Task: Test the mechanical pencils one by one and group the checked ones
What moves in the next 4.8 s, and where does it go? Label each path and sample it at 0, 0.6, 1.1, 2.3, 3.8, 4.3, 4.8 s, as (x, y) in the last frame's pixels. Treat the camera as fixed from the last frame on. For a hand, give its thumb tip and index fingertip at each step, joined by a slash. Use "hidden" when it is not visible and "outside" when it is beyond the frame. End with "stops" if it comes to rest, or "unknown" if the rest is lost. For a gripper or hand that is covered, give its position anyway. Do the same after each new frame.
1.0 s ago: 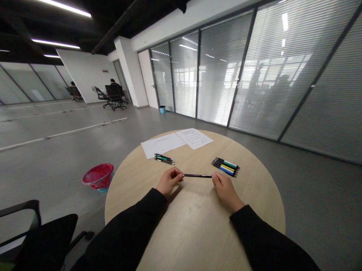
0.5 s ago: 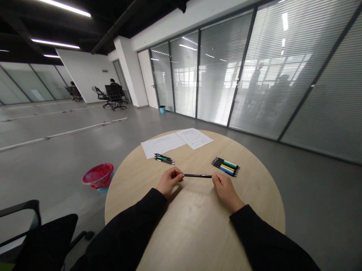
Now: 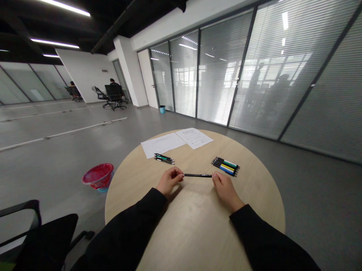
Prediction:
black mechanical pencil: (197, 175) (196, 177) (195, 179) (221, 171) stops
left hand: (185, 176)/(182, 176) (185, 175)/(181, 176) (184, 176)/(181, 176) (183, 178)/(182, 181) (183, 179)/(183, 181) (169, 165)/(173, 159) (166, 163)/(167, 161)
right hand: (213, 174)/(216, 184) (211, 177)/(206, 179) (208, 184)/(206, 185) (233, 178)/(232, 178) (227, 179)/(227, 181) (203, 185)/(202, 188) (202, 185)/(200, 188)

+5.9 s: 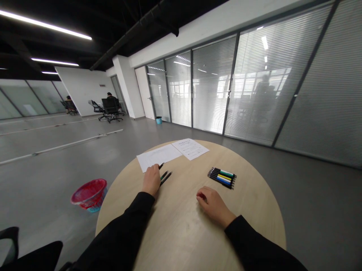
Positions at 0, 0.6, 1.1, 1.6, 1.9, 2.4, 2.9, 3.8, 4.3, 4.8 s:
black mechanical pencil: (159, 168) (185, 187) (188, 187) (193, 185) stops
left hand: (156, 172)/(160, 169) (183, 183)/(181, 184) (184, 187)/(181, 186) (182, 185)/(180, 185) stops
right hand: (200, 198)/(198, 201) (199, 193)/(197, 188) (200, 189)/(200, 192) (205, 185)/(205, 187) stops

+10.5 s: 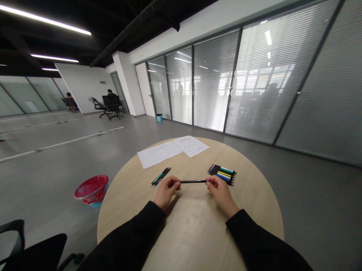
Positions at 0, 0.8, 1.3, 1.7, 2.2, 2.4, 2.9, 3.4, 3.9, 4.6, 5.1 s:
left hand: (181, 183)/(179, 183) (181, 182)/(179, 183) (181, 182)/(179, 183) (181, 182)/(179, 183) (181, 182)/(179, 183) (181, 182)/(179, 184) (181, 182)/(179, 183) (182, 183)/(180, 183) (182, 183)/(180, 185) (183, 183)/(179, 195) (180, 180)/(177, 195)
right hand: (206, 183)/(206, 182) (207, 182)/(207, 186) (207, 181)/(209, 188) (207, 180)/(209, 189) (208, 180)/(209, 188) (208, 180)/(206, 183) (206, 183)/(206, 182) (207, 183)/(206, 183) (205, 184)/(204, 183) (204, 184)/(204, 184) (204, 189)/(200, 187)

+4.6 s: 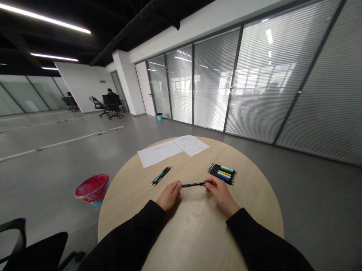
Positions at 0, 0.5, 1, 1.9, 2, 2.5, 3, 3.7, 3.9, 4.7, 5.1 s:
left hand: (183, 183)/(180, 194) (181, 179)/(177, 194) (184, 185)/(182, 185) (182, 182)/(180, 188) (182, 181)/(179, 190) (184, 184)/(181, 188) (184, 186)/(182, 185) (184, 185)/(182, 183) (183, 184)/(181, 187) (178, 177)/(174, 189) (180, 179)/(177, 184)

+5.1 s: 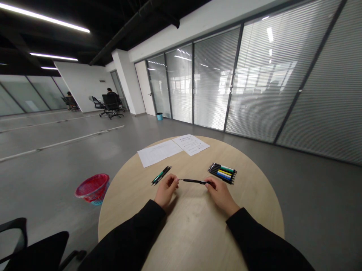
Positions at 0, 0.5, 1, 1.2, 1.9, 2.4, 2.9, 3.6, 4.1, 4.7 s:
thin pencil lead tube: (181, 180) (181, 180) (180, 181) (181, 180) (182, 182) (183, 183) (174, 175) (190, 188) (191, 188) (193, 187)
left hand: (180, 178)/(177, 183) (179, 180)/(177, 181) (179, 180)/(176, 181) (179, 179)/(175, 180) (183, 184)/(183, 184) (182, 183)/(182, 185) (171, 175)/(169, 179) (185, 186)/(183, 190) (185, 186)/(184, 189) (179, 181)/(177, 186)
right hand: (207, 184)/(203, 183) (207, 185)/(204, 184) (207, 185)/(204, 184) (207, 185)/(204, 185) (207, 185)/(204, 185) (208, 184)/(205, 184) (209, 183)/(207, 184) (204, 186)/(203, 189) (201, 190)/(199, 190) (205, 188)/(203, 191)

